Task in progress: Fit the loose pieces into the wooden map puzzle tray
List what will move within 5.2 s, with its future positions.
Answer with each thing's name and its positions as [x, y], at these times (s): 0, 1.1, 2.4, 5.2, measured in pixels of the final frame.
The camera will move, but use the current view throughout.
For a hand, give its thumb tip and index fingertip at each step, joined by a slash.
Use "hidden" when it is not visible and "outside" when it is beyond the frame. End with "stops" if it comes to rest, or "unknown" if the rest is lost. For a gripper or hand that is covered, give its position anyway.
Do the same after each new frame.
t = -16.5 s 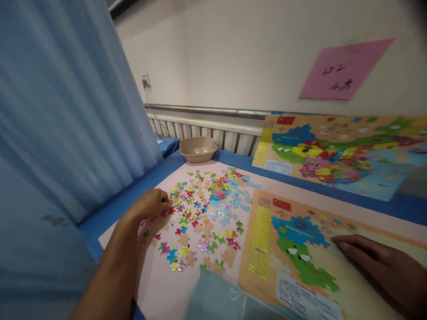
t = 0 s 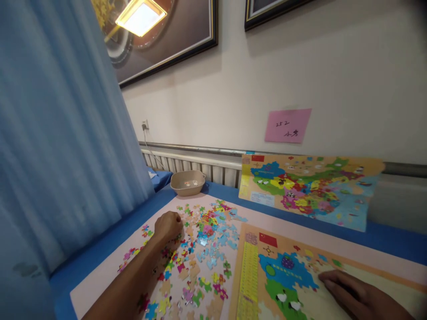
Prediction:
small peach jigsaw piece: hidden [277, 297] [275, 281] [259, 307]
left hand: [184, 222]/[178, 223] [284, 299]/[276, 292] [264, 272]/[271, 285] unknown

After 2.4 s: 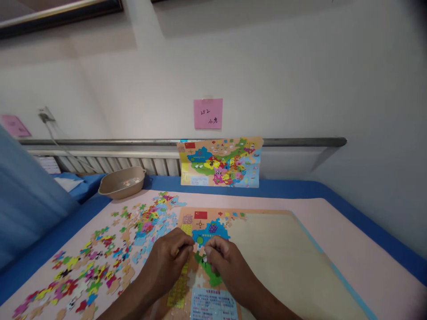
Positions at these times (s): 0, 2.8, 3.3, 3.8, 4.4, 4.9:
small peach jigsaw piece: [195, 248] [186, 275] [186, 275] [187, 276] stops
right hand: [206, 248]/[208, 258] [180, 290]/[190, 272] [184, 291]/[191, 271] [192, 284]/[190, 273] stops

